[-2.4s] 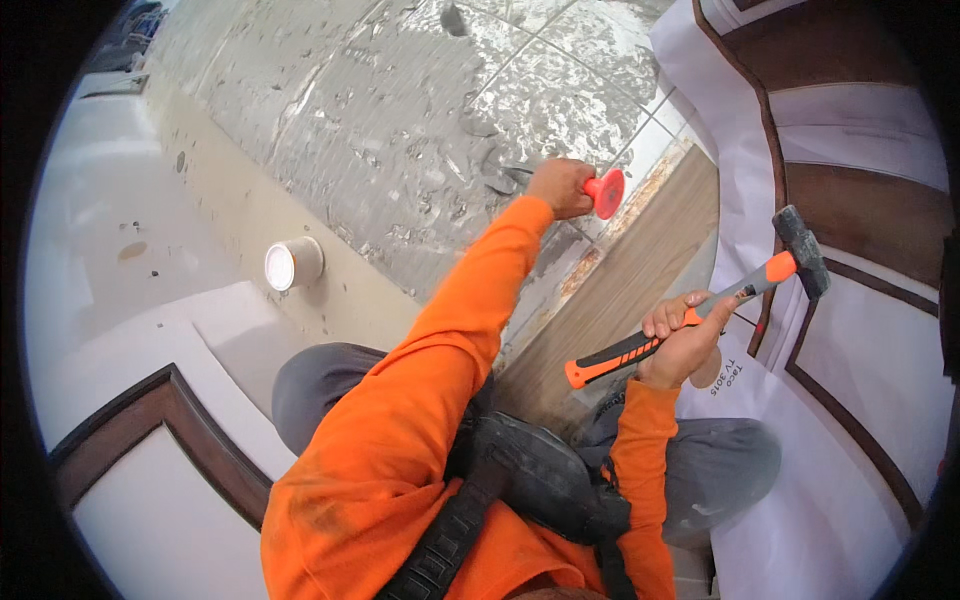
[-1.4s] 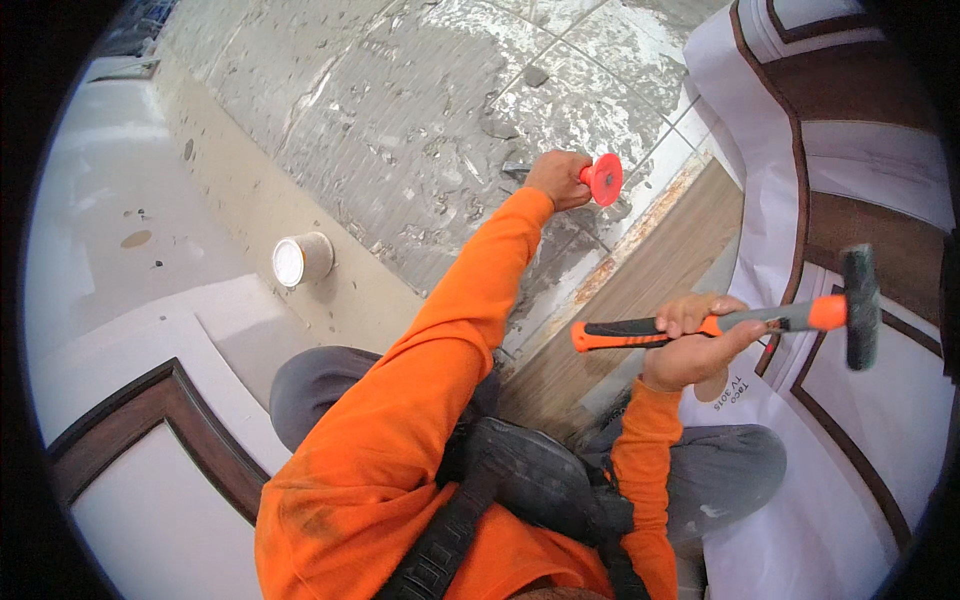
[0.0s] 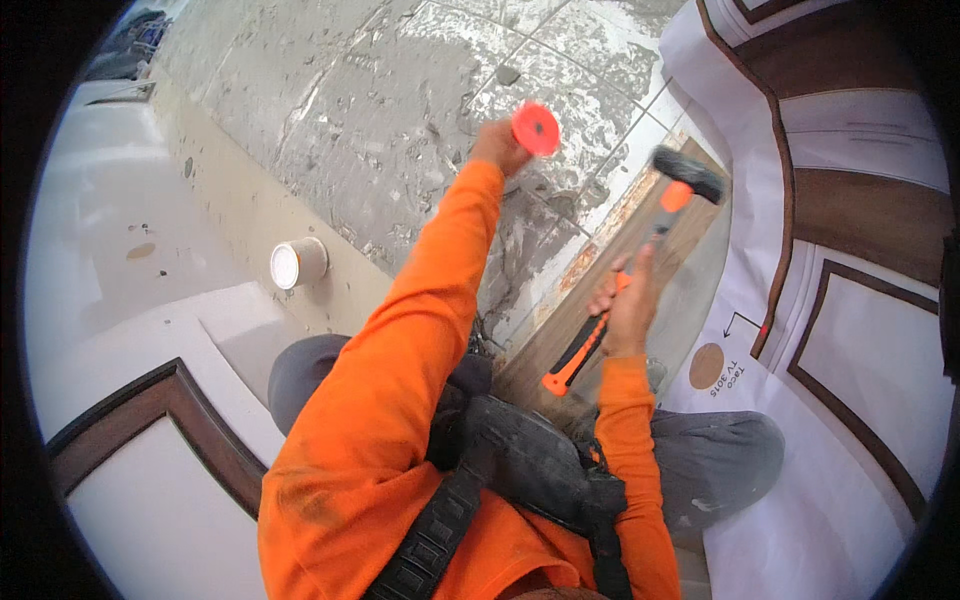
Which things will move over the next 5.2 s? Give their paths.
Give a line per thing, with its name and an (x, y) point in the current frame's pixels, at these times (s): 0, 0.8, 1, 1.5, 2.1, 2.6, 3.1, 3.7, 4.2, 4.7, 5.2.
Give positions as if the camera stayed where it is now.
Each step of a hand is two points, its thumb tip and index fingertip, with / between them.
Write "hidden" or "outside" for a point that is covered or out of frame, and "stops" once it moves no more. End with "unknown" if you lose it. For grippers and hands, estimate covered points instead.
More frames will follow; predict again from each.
orange and black sledgehammer: (639, 258) (674, 280) (669, 279) (660, 271) (657, 215) (638, 215) (637, 222) (624, 235) (617, 227) (625, 236) (619, 238)
chisel with red hand guard: (510, 144) (573, 176) (582, 198) (571, 179) (570, 161) (570, 160) (565, 162) (551, 156) stops
left hand: (541, 143)/(531, 136) (597, 193)/(589, 180) (605, 207)/(595, 196) (596, 183)/(583, 179) (591, 155)/(579, 156) (590, 156)/(579, 156) (583, 149)/(575, 145) (579, 148)/(572, 143) (583, 153)/(572, 153) (579, 151)/(571, 146) (577, 161)/(568, 159)
right hand: (657, 252)/(621, 270) (687, 277)/(649, 291) (681, 276)/(645, 292) (670, 267)/(637, 286) (666, 209)/(634, 235) (645, 207)/(621, 239) (652, 207)/(622, 239) (636, 212)/(614, 245) (634, 213)/(611, 246) (634, 217)/(612, 253) (632, 220)/(611, 256)

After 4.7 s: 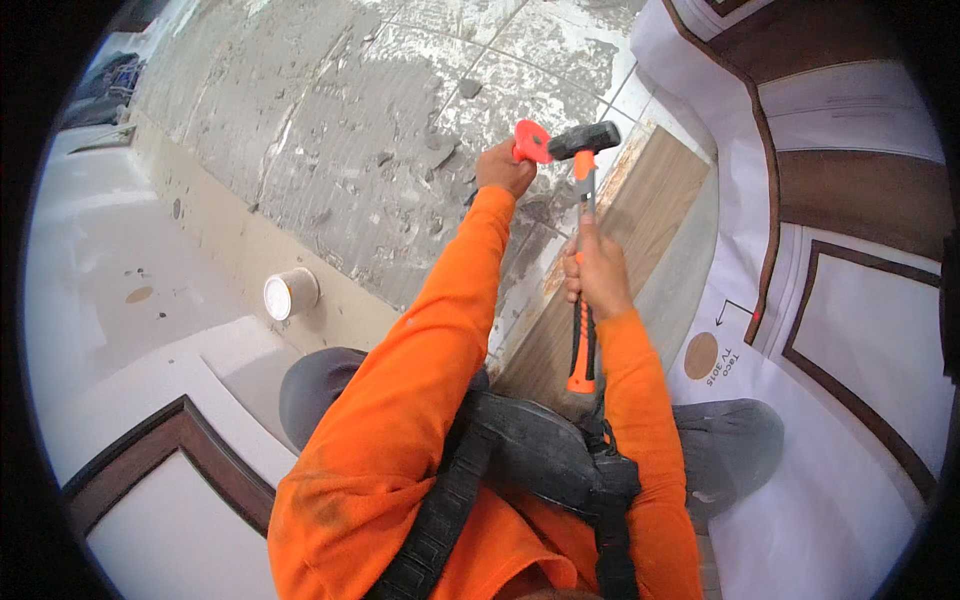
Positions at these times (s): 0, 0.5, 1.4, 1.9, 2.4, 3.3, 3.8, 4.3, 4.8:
orange and black sledgehammer: (586, 234) (581, 237) (574, 220) (647, 179) (671, 219) (658, 248) (732, 345) (622, 333) (659, 333)
chisel with red hand guard: (507, 163) (508, 168) (509, 165) (502, 172) (365, 176) (544, 278) (550, 251) (545, 251) (554, 247)
left hand: (535, 155)/(527, 151) (536, 165)/(527, 163) (525, 160)/(517, 156) (518, 154)/(508, 156) (383, 157)/(381, 156) (571, 277)/(557, 266) (574, 246)/(566, 244) stops
right hand: (593, 213)/(577, 252) (592, 216)/(575, 256) (588, 193)/(576, 228) (668, 157)/(633, 192) (647, 195)/(665, 222) (642, 213)/(661, 231) (750, 329)/(712, 333) (635, 320)/(620, 334) (654, 327)/(631, 340)

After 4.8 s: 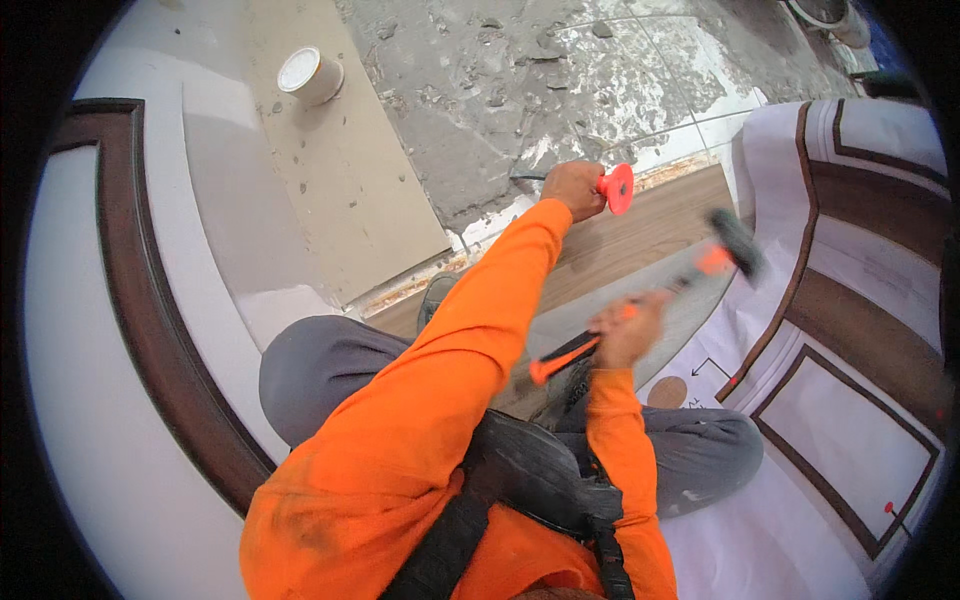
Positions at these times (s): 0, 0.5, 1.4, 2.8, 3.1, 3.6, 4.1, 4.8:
orange and black sledgehammer: (657, 297) (665, 296) (653, 301) (661, 293) (593, 305) (615, 296) (584, 308) (581, 303)
chisel with red hand guard: (581, 184) (571, 187) (564, 217) (559, 200) (536, 195) (551, 171) (560, 177) (561, 203)
left hand: (599, 190)/(588, 183) (592, 196)/(584, 188) (590, 229)/(579, 218) (587, 209)/(575, 203) (559, 203)/(546, 198) (571, 169)/(557, 169) (593, 176)/(581, 170) (584, 213)/(577, 210)
right hand: (658, 287)/(625, 292) (668, 282)/(634, 291) (672, 297)/(636, 307) (680, 293)/(641, 303) (606, 287)/(583, 312) (611, 273)/(604, 298) (582, 281)/(582, 294) (581, 276)/(578, 292)

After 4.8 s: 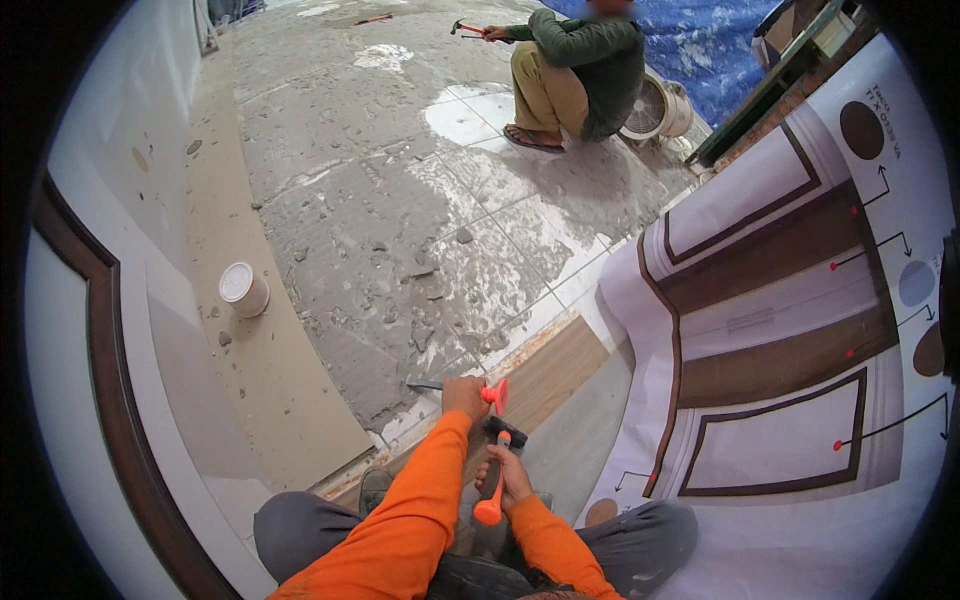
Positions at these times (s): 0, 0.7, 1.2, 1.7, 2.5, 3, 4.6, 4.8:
orange and black sledgehammer: (498, 465) (498, 464) (498, 465) (497, 465) (569, 397) (517, 424) (521, 410) (505, 411)
chisel with red hand guard: (466, 391) (474, 386) (465, 375) (454, 358) (456, 357) (456, 354) (445, 353) (440, 354)
left hand: (487, 396)/(480, 395) (493, 390)/(486, 388) (487, 371)/(477, 369) (480, 358)/(471, 355) (477, 355)/(473, 352) (477, 354)/(468, 350) (472, 347)/(462, 346) (468, 345)/(458, 344)
right hand: (492, 445)/(493, 457) (490, 446)/(491, 457) (490, 451)/(489, 457) (488, 452)/(487, 459) (578, 392)/(549, 409) (520, 410)/(511, 433) (528, 396)/(511, 417) (513, 395)/(500, 420)

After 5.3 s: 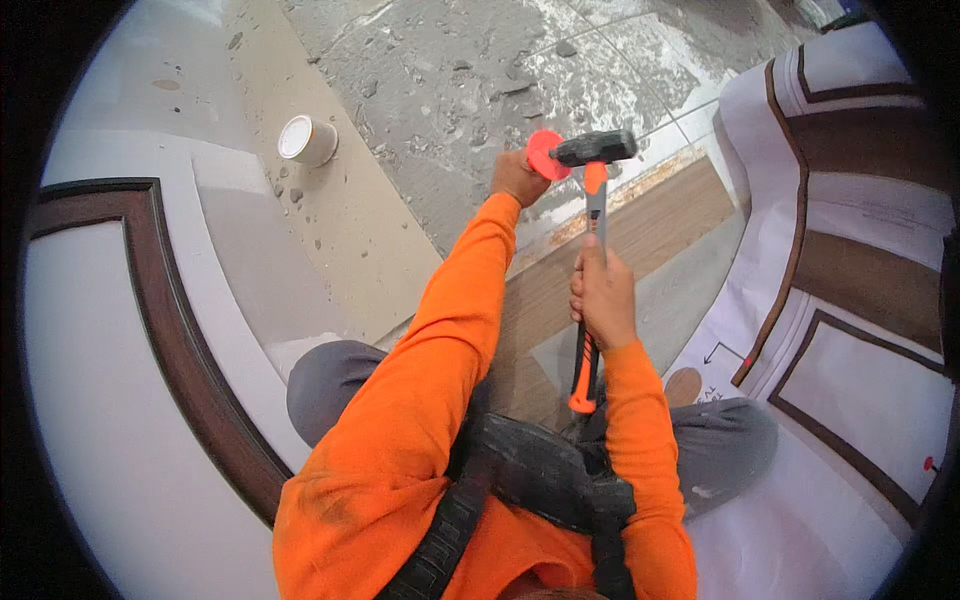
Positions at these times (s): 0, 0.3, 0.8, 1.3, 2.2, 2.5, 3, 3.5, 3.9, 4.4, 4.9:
orange and black sledgehammer: (594, 250) (753, 255) (747, 253) (698, 247) (583, 262) (758, 267) (745, 253) (699, 237) (600, 252) (581, 255) (567, 253)
chisel with red hand guard: (525, 171) (533, 174) (529, 177) (522, 179) (514, 174) (522, 179) (515, 178) (511, 176) (503, 170) stops
left hand: (564, 159)/(554, 156) (567, 166)/(555, 163) (561, 171)/(550, 165) (555, 171)/(544, 168) (556, 165)/(545, 165) (556, 173)/(545, 169) (548, 171)/(537, 166) (543, 167)/(529, 167) stops
right hand: (596, 233)/(585, 263) (742, 245)/(695, 245) (744, 238)/(695, 243) (703, 238)/(664, 257) (587, 239)/(576, 273) (740, 247)/(698, 253) (747, 238)/(698, 245) (713, 227)/(665, 246) (609, 230)/(590, 260) (593, 237)/(580, 268) (575, 243)/(566, 270)

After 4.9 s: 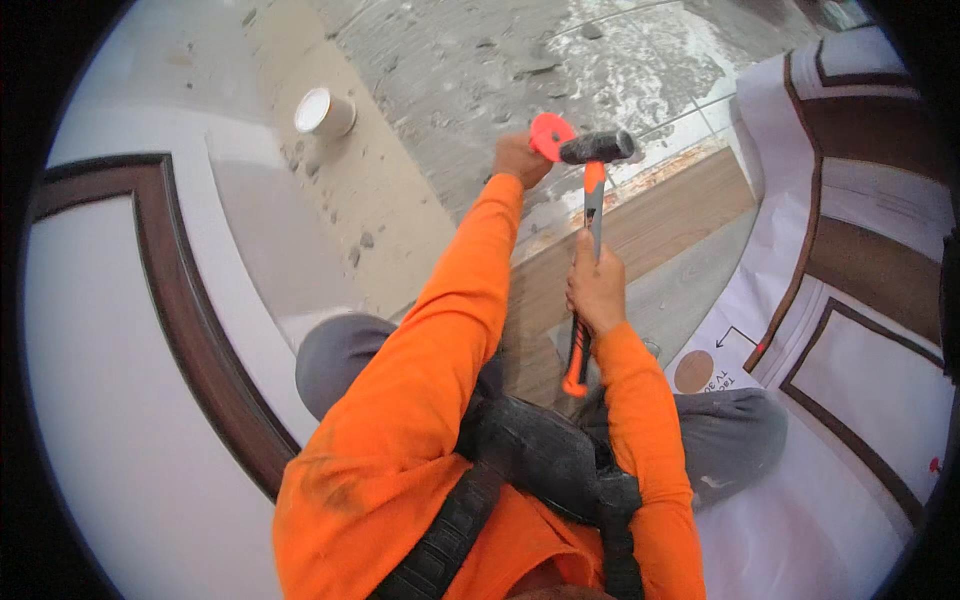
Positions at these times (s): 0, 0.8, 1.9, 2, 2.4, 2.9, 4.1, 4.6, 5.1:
orange and black sledgehammer: (590, 244) (738, 247) (770, 313) (773, 334) (769, 316) (776, 386) (802, 392) (749, 258) (669, 241)
chisel with red hand guard: (526, 156) (532, 170) (419, 41) (444, 40) (444, 39) outside (546, 208) (557, 166) (560, 160)
left hand: (563, 153)/(550, 151) (561, 161)/(548, 159) (452, 36)/(447, 43) (471, 43)/(459, 45) (465, 42)/(452, 46) (511, 1)/outside (567, 226)/(567, 209) (580, 181)/(571, 173) (590, 161)/(578, 156)
right hand: (598, 235)/(588, 262) (753, 233)/(716, 252) (802, 273)/(792, 292) (803, 296)/(794, 312) (796, 282)/(785, 295) (805, 334)/(803, 357) (819, 389)/(797, 387) (743, 249)/(722, 262) (693, 230)/(655, 249)

